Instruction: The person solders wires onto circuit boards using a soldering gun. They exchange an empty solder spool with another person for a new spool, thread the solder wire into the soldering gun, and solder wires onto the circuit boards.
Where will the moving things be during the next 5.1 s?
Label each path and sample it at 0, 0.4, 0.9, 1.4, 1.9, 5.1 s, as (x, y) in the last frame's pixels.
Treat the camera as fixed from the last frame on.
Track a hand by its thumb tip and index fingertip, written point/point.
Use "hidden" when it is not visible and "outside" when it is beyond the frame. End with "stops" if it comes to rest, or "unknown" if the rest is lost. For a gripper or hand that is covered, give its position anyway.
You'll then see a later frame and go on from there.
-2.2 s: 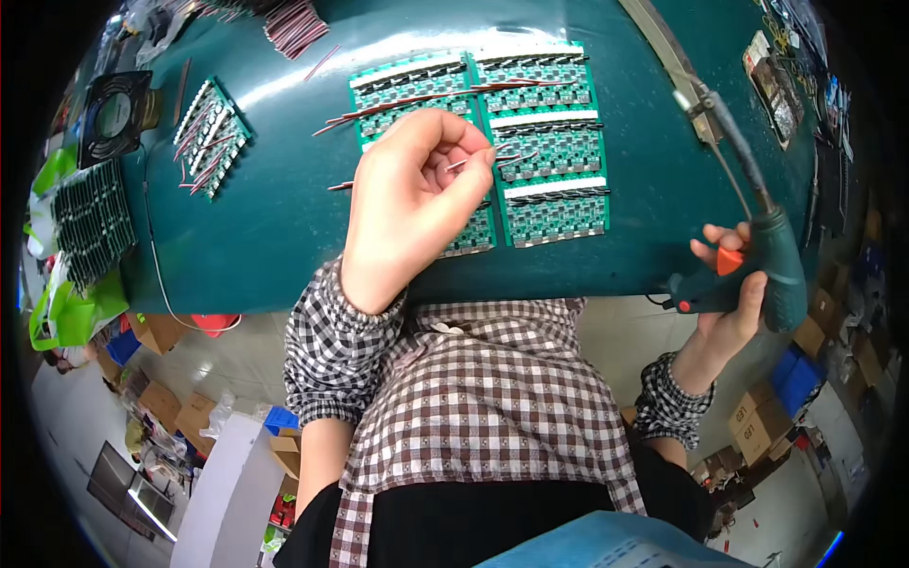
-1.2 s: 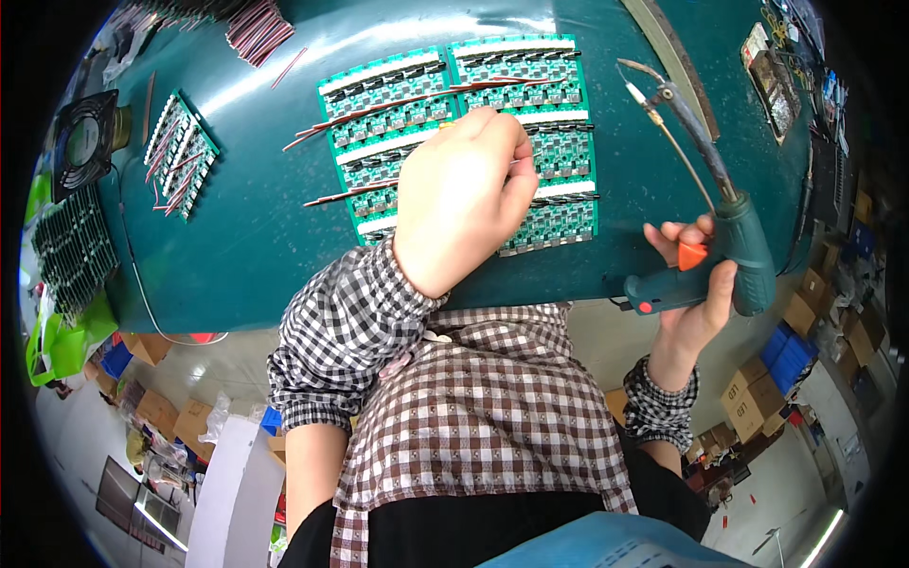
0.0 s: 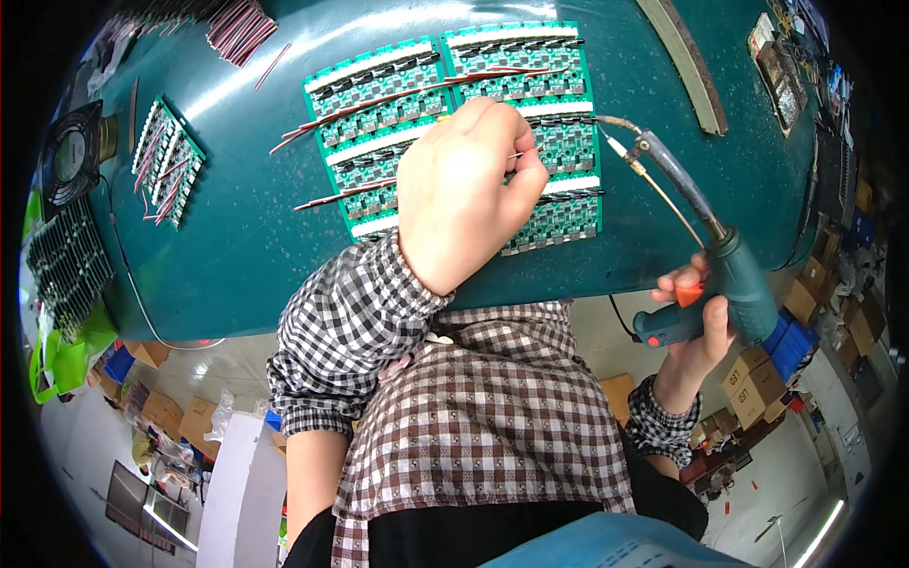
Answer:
green soldering gun: (727, 251) (703, 258) (690, 256) stops
right hand: (719, 302)/(700, 250) (689, 307)/(683, 260) (674, 306)/(675, 262) (661, 311)/(668, 262) stops

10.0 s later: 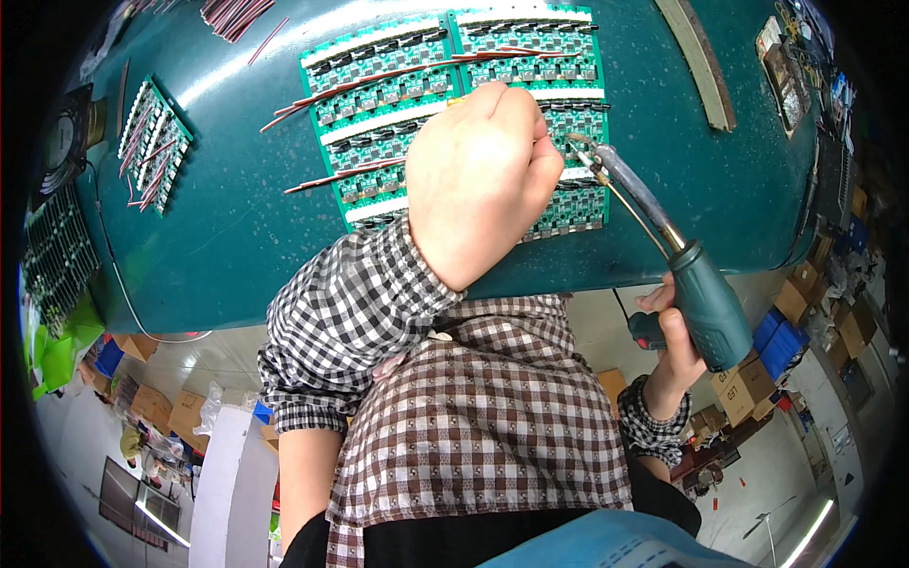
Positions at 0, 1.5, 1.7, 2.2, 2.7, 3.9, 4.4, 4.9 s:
green soldering gun: (689, 261) (819, 255) (840, 201) (807, 240) (754, 162) (759, 210) (748, 242) (737, 253)
red and white wire: (268, 38) (293, 41) (429, 69) (592, 132) (630, 223) (516, 141) (518, 146) (540, 138)
left hand: (529, 137)/(527, 132) (272, 54)/(271, 59) (395, 89)/(398, 77) (567, 149)/(566, 119) (596, 241)/(632, 238) (505, 156)/(498, 139) (519, 143)/(513, 137) (540, 136)/(536, 130)
right hand: (663, 314)/(671, 268) (800, 277)/(793, 245) (827, 201)/(826, 195) (799, 275)/(778, 237) (655, 213)/(703, 160) (762, 270)/(721, 206) (748, 300)/(716, 238) (735, 306)/(712, 242)

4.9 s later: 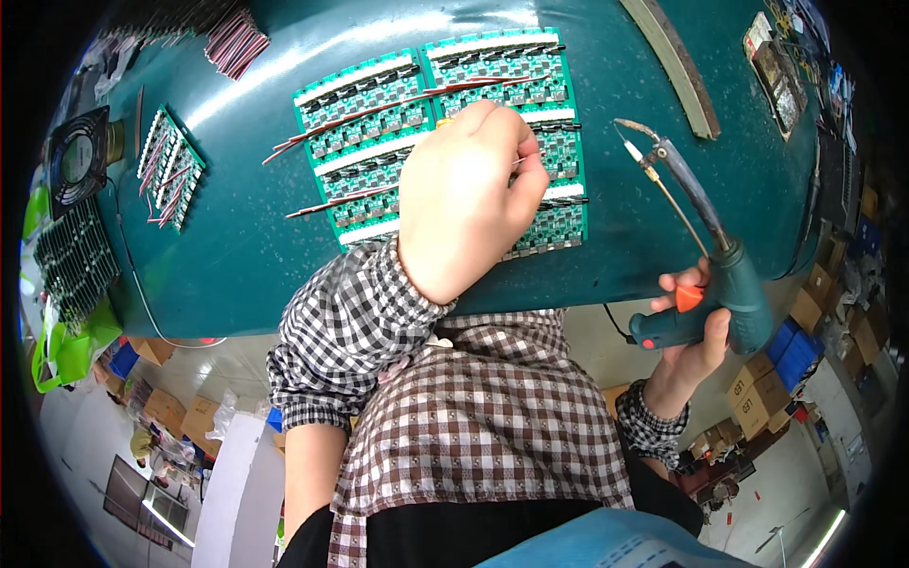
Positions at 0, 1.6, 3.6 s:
green soldering gun: (729, 261) (673, 272) (674, 271)
right hand: (726, 315)/(704, 252) (652, 323)/(654, 289) (643, 321)/(661, 281)

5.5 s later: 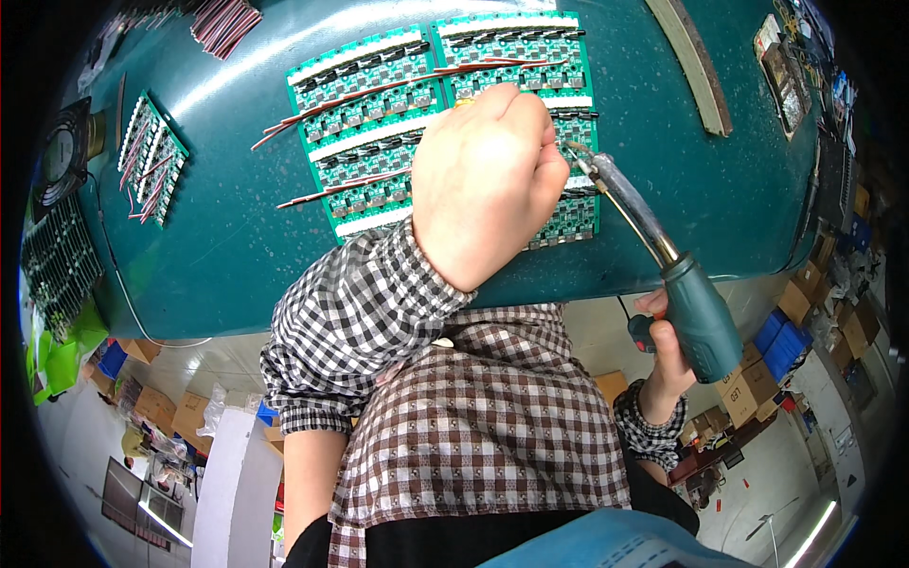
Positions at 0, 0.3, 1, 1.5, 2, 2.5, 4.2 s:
right hand: (637, 332)/(689, 274) (642, 333)/(689, 275) (660, 326)/(667, 282) (658, 327)/(669, 277) (657, 325)/(672, 275) (669, 328)/(680, 270) (652, 331)/(679, 275)

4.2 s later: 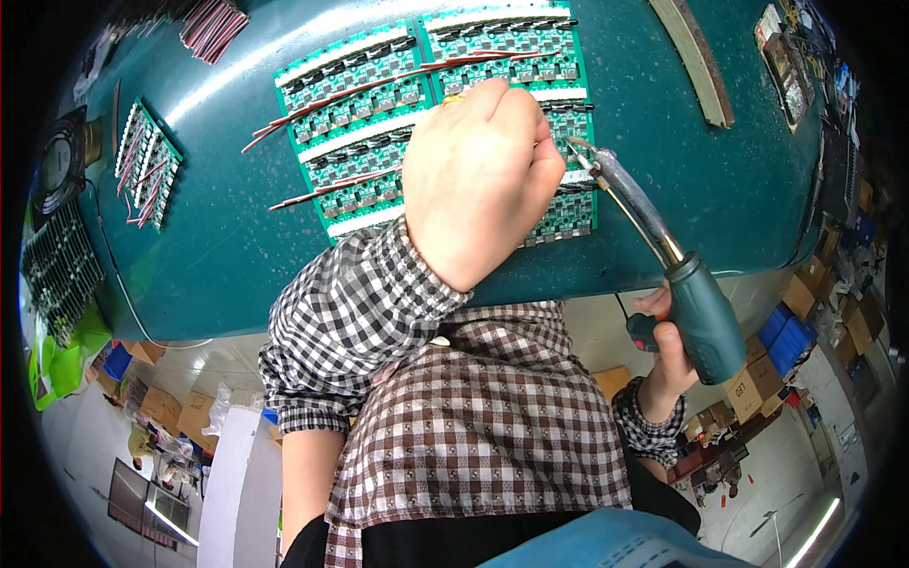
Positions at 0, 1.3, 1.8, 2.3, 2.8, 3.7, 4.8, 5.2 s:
green soldering gun: (686, 273) (751, 223) (752, 214) (766, 223) (765, 212) (772, 212) (769, 223) (769, 221)
red and white wire: hidden (496, 154) (496, 154) (496, 154) (541, 311) (530, 266) (502, 144) (502, 144)
red and white wire: hidden (510, 154) (510, 154) (510, 154) (583, 302) (577, 281) (524, 143) (524, 143)
green circuit board panel: (551, 118) (551, 118) (551, 118) (516, 122) (633, 214) (603, 181) (548, 119) (548, 119)
right hand: (653, 328)/(682, 270) (757, 275)/(718, 220) (758, 265)/(722, 214) (768, 273)/(737, 222) (763, 253)/(733, 212) (770, 251)/(744, 209) (769, 265)/(743, 222) (768, 264)/(743, 222)

